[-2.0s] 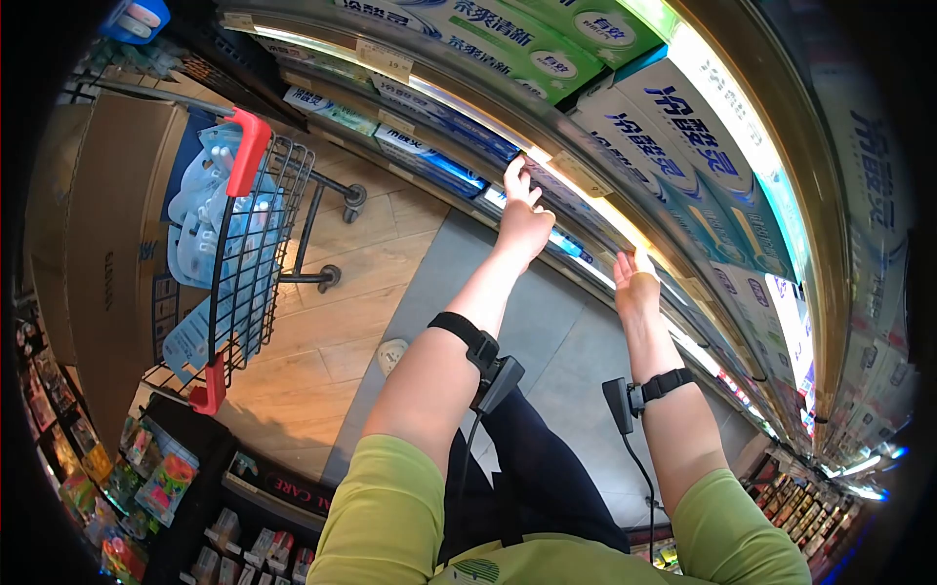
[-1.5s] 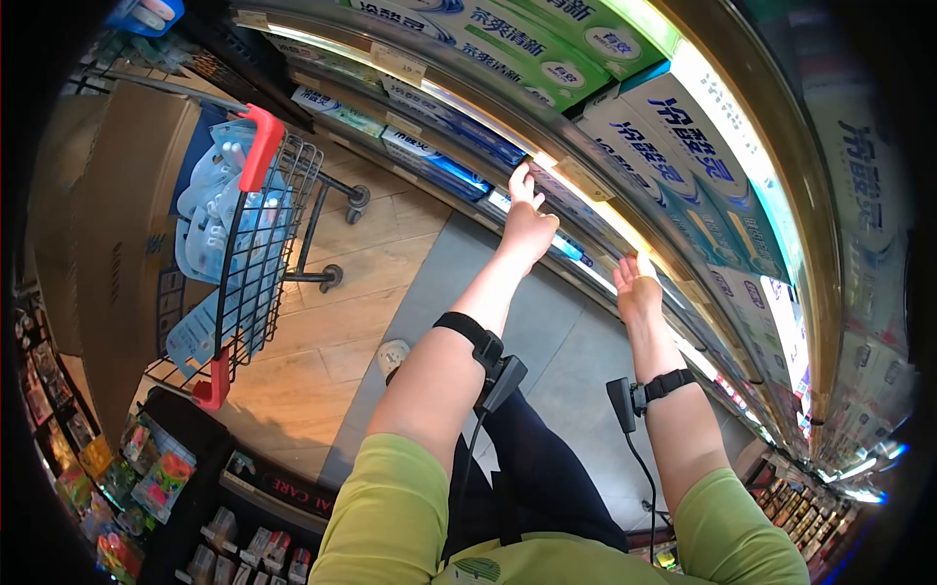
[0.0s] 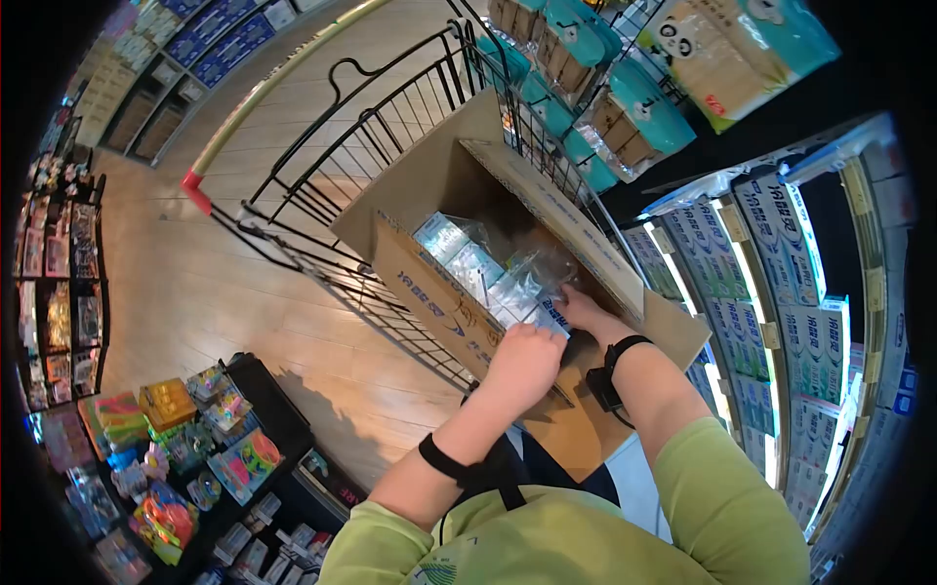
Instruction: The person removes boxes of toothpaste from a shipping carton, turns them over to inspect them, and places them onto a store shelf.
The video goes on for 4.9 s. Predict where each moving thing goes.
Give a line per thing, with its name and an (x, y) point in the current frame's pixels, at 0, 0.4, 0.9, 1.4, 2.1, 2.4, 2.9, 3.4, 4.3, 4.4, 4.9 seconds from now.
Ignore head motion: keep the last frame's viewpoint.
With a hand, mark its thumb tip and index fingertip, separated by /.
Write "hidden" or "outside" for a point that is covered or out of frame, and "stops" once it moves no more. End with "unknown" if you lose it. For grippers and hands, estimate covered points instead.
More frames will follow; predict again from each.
white and yellow toothpaste box: (552, 317) (553, 343) (617, 335) (749, 474) (727, 531) (710, 493) (708, 424) (711, 399) stops
open cardboard shipping carton: (505, 263) (493, 269) (513, 308) stops
left hand: (553, 353)/(551, 348) (550, 359)/(551, 349) (574, 353)/(602, 304) (745, 499)/(749, 458) (726, 524)/(724, 509) (705, 476)/(697, 465) (698, 405)/(692, 397) (708, 390)/(705, 377) (703, 394)/(714, 371) stops
right hand: (559, 311)/(560, 291) (563, 320)/(578, 294) (630, 366)/(647, 305) (760, 513)/(794, 468) (729, 551)/(727, 535) (716, 518)/(716, 507) (719, 451)/(718, 443) (721, 427)/(721, 426) (721, 429)/(729, 421) stops

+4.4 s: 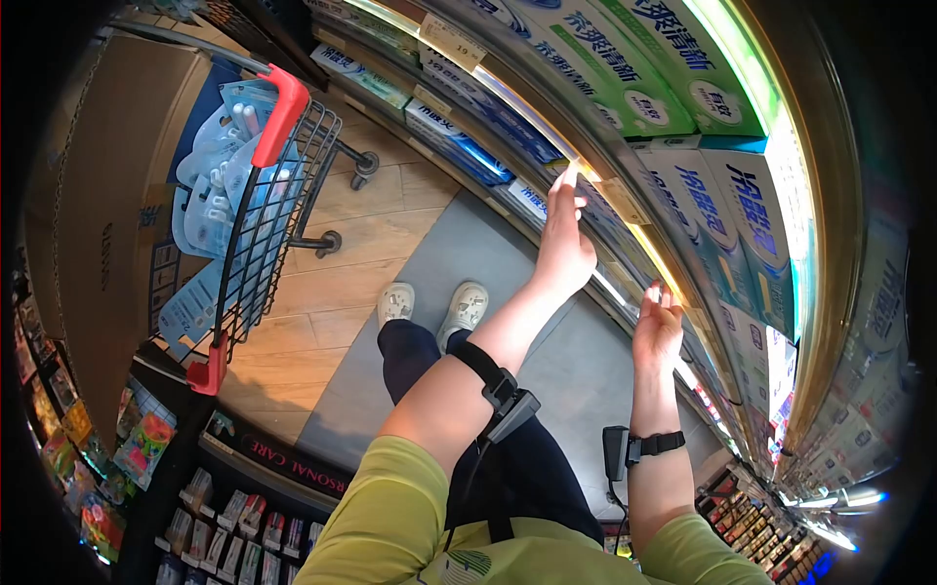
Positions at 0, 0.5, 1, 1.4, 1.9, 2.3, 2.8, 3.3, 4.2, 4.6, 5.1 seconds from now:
open cardboard shipping carton: (117, 219) (117, 219) (117, 219) (117, 219) (117, 219) (117, 219) (117, 219) (106, 196) stops
crumpled clear plastic wrap: (114, 144) (114, 144) (114, 144) (114, 144) (114, 144) (114, 144) (114, 144) (114, 144) (197, 137) (176, 134) (200, 119)
left hand: (576, 237)/(577, 170) (570, 230)/(574, 169) (569, 225)/(572, 167) (571, 230)/(572, 168) (374, 461)/(371, 451) (226, 543)/(220, 530) unknown
right hand: (658, 304)/(675, 284) (659, 299)/(675, 281) (659, 296)/(678, 281) (659, 300)/(676, 282) (599, 344)/(590, 334) (371, 531)/(362, 477) unknown

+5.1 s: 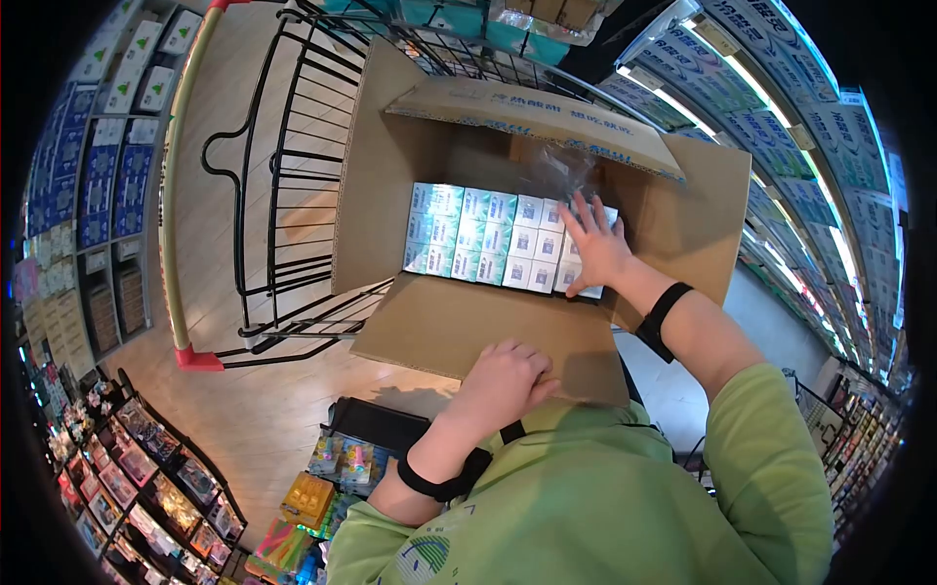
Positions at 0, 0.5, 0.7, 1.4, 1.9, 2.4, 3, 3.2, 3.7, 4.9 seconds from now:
shrink-wrapped white and teal toothpaste multipack: (485, 237) (487, 230) (486, 218) (488, 201) (491, 194) (497, 202) (663, 369) (673, 371) (696, 365) (772, 385)
open cardboard shipping carton: (515, 227) (511, 215) (508, 219) (527, 227) (525, 222) (516, 223) (525, 188) stops
left hand: (553, 383)/(545, 370) (551, 384)/(544, 372) (548, 387)/(541, 374) (546, 386)/(540, 379) (548, 384)/(542, 380) (542, 385)/(532, 383) (509, 440)/(460, 305) (625, 401)/(608, 336) (701, 341)/(677, 318) (786, 485)/(765, 356)
right hand: (577, 294)/(565, 206) (489, 283)/(478, 211) (492, 275)/(482, 196) (511, 205)/(467, 163) (487, 193)/(459, 187) (522, 226)/(467, 213) (783, 488)/(808, 360) (772, 414)/(769, 362) (774, 363)/(748, 354) (775, 431)/(825, 365)

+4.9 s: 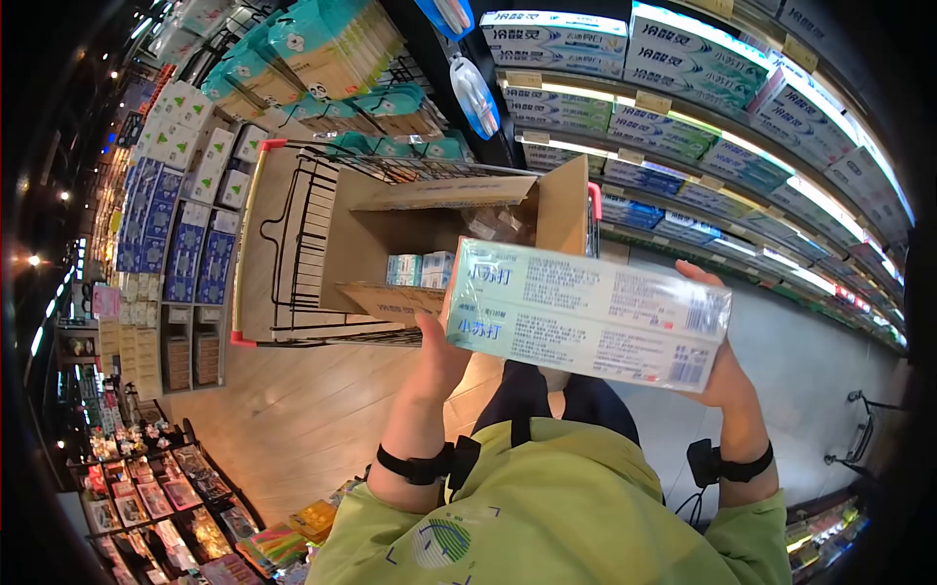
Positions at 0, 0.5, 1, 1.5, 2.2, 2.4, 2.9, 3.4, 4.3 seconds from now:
shrink-wrapped white and teal toothpaste multipack: (586, 316) (582, 338) (609, 322) (624, 314) (610, 299) (609, 304) (593, 310) (590, 299) (493, 353)
open cardboard shipping carton: (447, 241) (447, 241) (447, 241) (447, 241) (447, 241) (447, 241) (447, 241) (447, 241) (423, 279)
wire shopping cart with red corners: (410, 246) (410, 246) (410, 246) (410, 246) (410, 246) (410, 246) (410, 246) (428, 252) (390, 279)
left hand: (414, 315)/(473, 262) (431, 313)/(458, 256) (481, 351)/(503, 306) (488, 361)/(491, 282) (513, 311)/(522, 303) (525, 314)/(530, 313) (525, 313)/(518, 315) (489, 323)/(489, 316) (431, 384)/(433, 363)
right hand: (650, 384)/(683, 279) (640, 380)/(699, 320) (689, 323)/(731, 284) (684, 329)/(663, 293) (642, 303)/(637, 283) (633, 301)/(636, 287) (616, 304)/(618, 291) (613, 291)/(602, 295) (537, 354)/(547, 345)

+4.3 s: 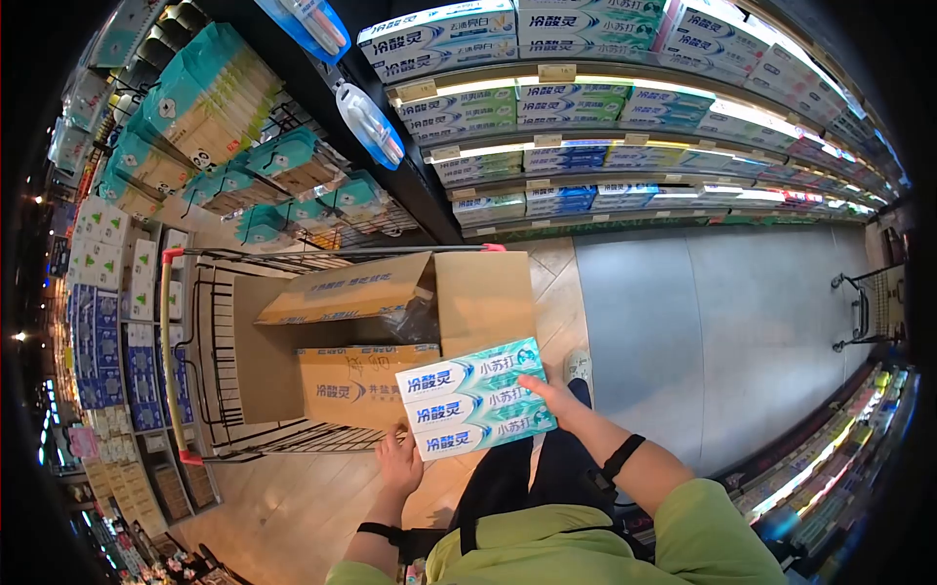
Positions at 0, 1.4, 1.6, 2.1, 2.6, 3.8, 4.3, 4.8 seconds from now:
shrink-wrapped white and teal toothpaste multipack: (476, 398) (322, 384) (322, 381) (314, 362) (311, 364) (319, 366) stops
open cardboard shipping carton: (373, 339) (271, 344) stops
wire shopping cart with red corners: (340, 351) (264, 349) (272, 352) stops
left hand: (421, 449)/(414, 426) (300, 430)/(298, 418) (299, 428)/(295, 417) (290, 411)/(290, 403) (287, 410)/(281, 403) (390, 519)/(405, 464) (622, 257)/(615, 252) (564, 257)/(562, 256)
right hand: (522, 379)/(528, 364) (343, 369)/(367, 369) (337, 365)/(360, 366) (330, 344)/(363, 331) (329, 352)/(366, 332) (673, 352)/(677, 350) (624, 191)/(620, 159) (588, 112)/(587, 80)

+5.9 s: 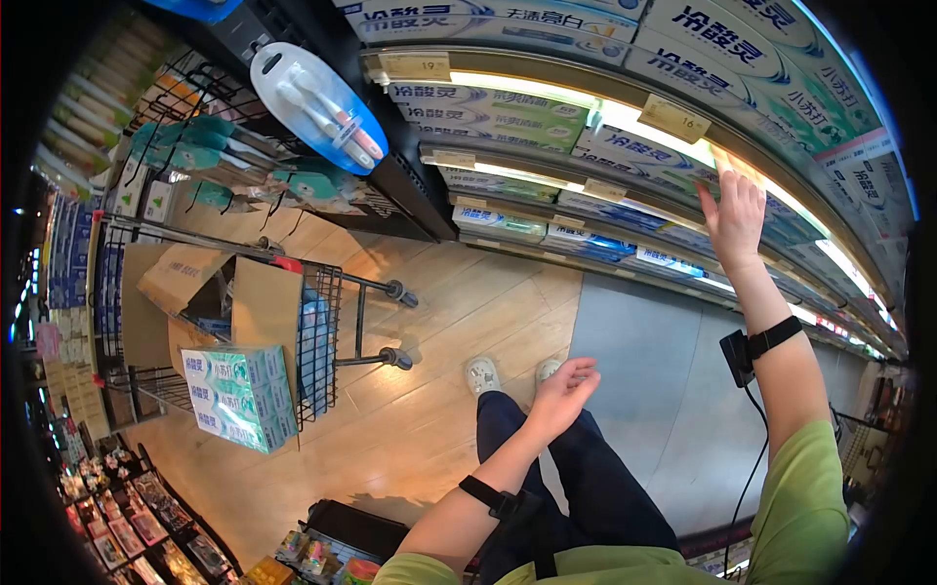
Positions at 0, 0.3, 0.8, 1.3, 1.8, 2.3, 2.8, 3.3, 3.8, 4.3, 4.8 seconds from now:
white and green toothpaste box: (662, 142) (665, 187) (558, 353) (498, 362) (461, 379) (460, 375) (490, 371) (498, 371) (501, 374) (505, 375) (511, 375)
left hand: (597, 377)/(593, 362) (588, 372)/(578, 345) (521, 362)/(498, 326) (422, 365)/(428, 349) (394, 379)/(387, 349) (386, 365)/(385, 343) (411, 353)/(416, 332) (417, 352)/(425, 329) (406, 353)/(421, 322) (408, 356)/(424, 323) (414, 353)/(429, 324)
right hand: (705, 187)/(717, 159) (707, 218)/(718, 184) (617, 373)/(610, 325) (572, 361)/(578, 323) (527, 383)/(544, 350) (524, 390)/(541, 357) (555, 394)/(572, 365) (567, 396)/(583, 367) (594, 402)/(597, 362) (597, 406)/(599, 362) (602, 405)/(604, 363)

